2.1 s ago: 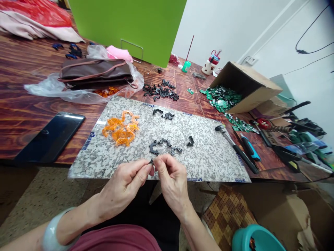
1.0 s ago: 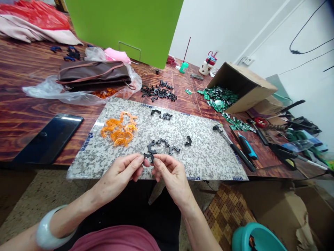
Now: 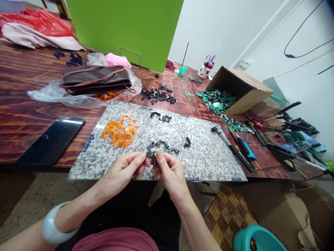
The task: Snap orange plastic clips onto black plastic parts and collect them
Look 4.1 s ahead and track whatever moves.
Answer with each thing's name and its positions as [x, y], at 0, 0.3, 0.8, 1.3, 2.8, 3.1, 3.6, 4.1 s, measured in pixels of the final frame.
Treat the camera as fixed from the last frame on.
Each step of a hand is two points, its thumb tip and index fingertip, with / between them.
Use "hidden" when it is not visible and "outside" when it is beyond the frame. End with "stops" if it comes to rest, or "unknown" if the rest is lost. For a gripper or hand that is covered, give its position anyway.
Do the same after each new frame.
curved black plastic part: [151, 156] [147, 158] [148, 157] [149, 156] [150, 160] [150, 160] [148, 162] [148, 162]
left hand: [148, 154]/[147, 168] [145, 152]/[148, 167] [144, 151]/[146, 166] [147, 152]/[148, 165] [147, 158]/[153, 162] [147, 158]/[152, 164] [149, 161]/[154, 164] [149, 163]/[153, 169]
right hand: [156, 152]/[150, 164] [158, 152]/[150, 159] [157, 154]/[151, 159] [156, 154]/[152, 160] [151, 164]/[150, 158] [152, 163]/[151, 159] stops

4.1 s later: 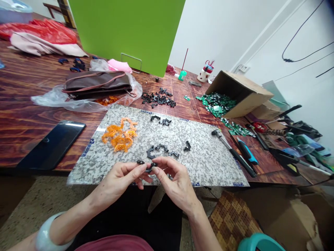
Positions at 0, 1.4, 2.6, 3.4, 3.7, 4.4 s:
curved black plastic part: [148, 167] [186, 156] [181, 157] stops
curved black plastic part: [188, 146] [188, 146] [137, 155] [138, 156] [140, 157] [143, 157]
left hand: [148, 167]/[153, 174] [142, 161]/[147, 163] [137, 154]/[141, 157] [135, 154]/[143, 155] [136, 156]/[145, 158] [140, 159]/[149, 158]
right hand: [154, 168]/[151, 163] [192, 152]/[187, 154] [168, 131]/[164, 132] [172, 133]/[171, 132] [174, 131]/[172, 132] [146, 166]/[141, 164]

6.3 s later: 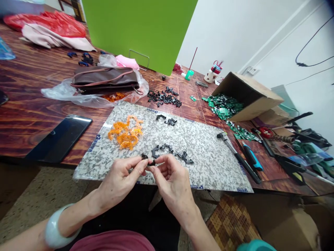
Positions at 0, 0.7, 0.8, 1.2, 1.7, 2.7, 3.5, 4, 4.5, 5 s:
curved black plastic part: [149, 161] [146, 172] [147, 170] [149, 166] [151, 164] [150, 160] [150, 160] [152, 163] [152, 172] [152, 168]
left hand: [148, 162]/[147, 177] [148, 173]/[143, 190] [147, 169]/[142, 187] [147, 163]/[146, 176] [150, 164]/[151, 175] [151, 161]/[154, 172] [152, 163]/[153, 175] [153, 165]/[152, 177] unknown
right hand: [151, 169]/[153, 165] [150, 177]/[155, 175] [151, 174]/[159, 172] [153, 173]/[159, 166] [154, 168]/[157, 160] [152, 171]/[146, 172] [152, 173]/[145, 175] [158, 171]/[155, 171] [159, 176]/[160, 178] [156, 175]/[164, 168]

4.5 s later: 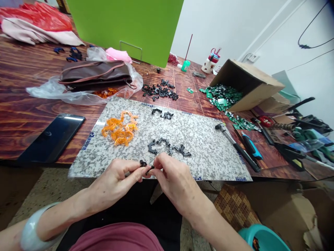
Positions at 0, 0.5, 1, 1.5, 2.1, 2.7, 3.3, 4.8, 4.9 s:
curved black plastic part: [147, 167] [147, 162] [146, 162] [144, 160] [143, 154] [145, 155] [146, 156] [142, 163] [143, 163]
right hand: [155, 170]/[155, 172] [150, 169]/[159, 162] [148, 167]/[149, 161] [149, 162]/[147, 158] [148, 159]/[146, 153] [145, 166]/[140, 170] [144, 166]/[140, 170] [144, 171]/[152, 163] [143, 171]/[150, 162]

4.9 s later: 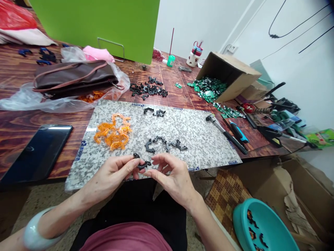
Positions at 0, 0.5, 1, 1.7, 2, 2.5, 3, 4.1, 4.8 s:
curved black plastic part: [142, 164] [143, 163] [143, 160] [144, 168] [143, 159] [140, 162] [175, 135] hidden [185, 140]
black smartphone: [39, 153] [39, 153] [39, 153] [39, 153] [39, 153] [39, 153] [39, 153] [14, 162] [118, 158]
right hand: [145, 171]/[150, 162] [144, 169]/[145, 167] [138, 173]/[145, 170] [146, 164]/[146, 158] [147, 159]/[149, 159] [141, 160]/[139, 170] [177, 133]/[174, 135] [163, 153]/[162, 149] [127, 187]/[122, 184]

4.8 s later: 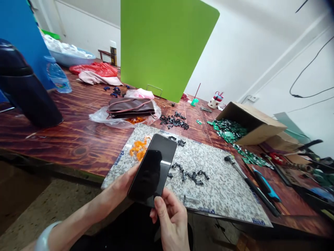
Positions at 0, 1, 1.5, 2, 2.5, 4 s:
black smartphone: [153, 169] [147, 164] [145, 162] [148, 168] [150, 170] [151, 173]
right hand: [157, 195]/[148, 193] [158, 193]/[151, 191] [156, 193]/[149, 192] [147, 185]/[152, 162] [146, 185]/[150, 163] [151, 178]/[157, 156]

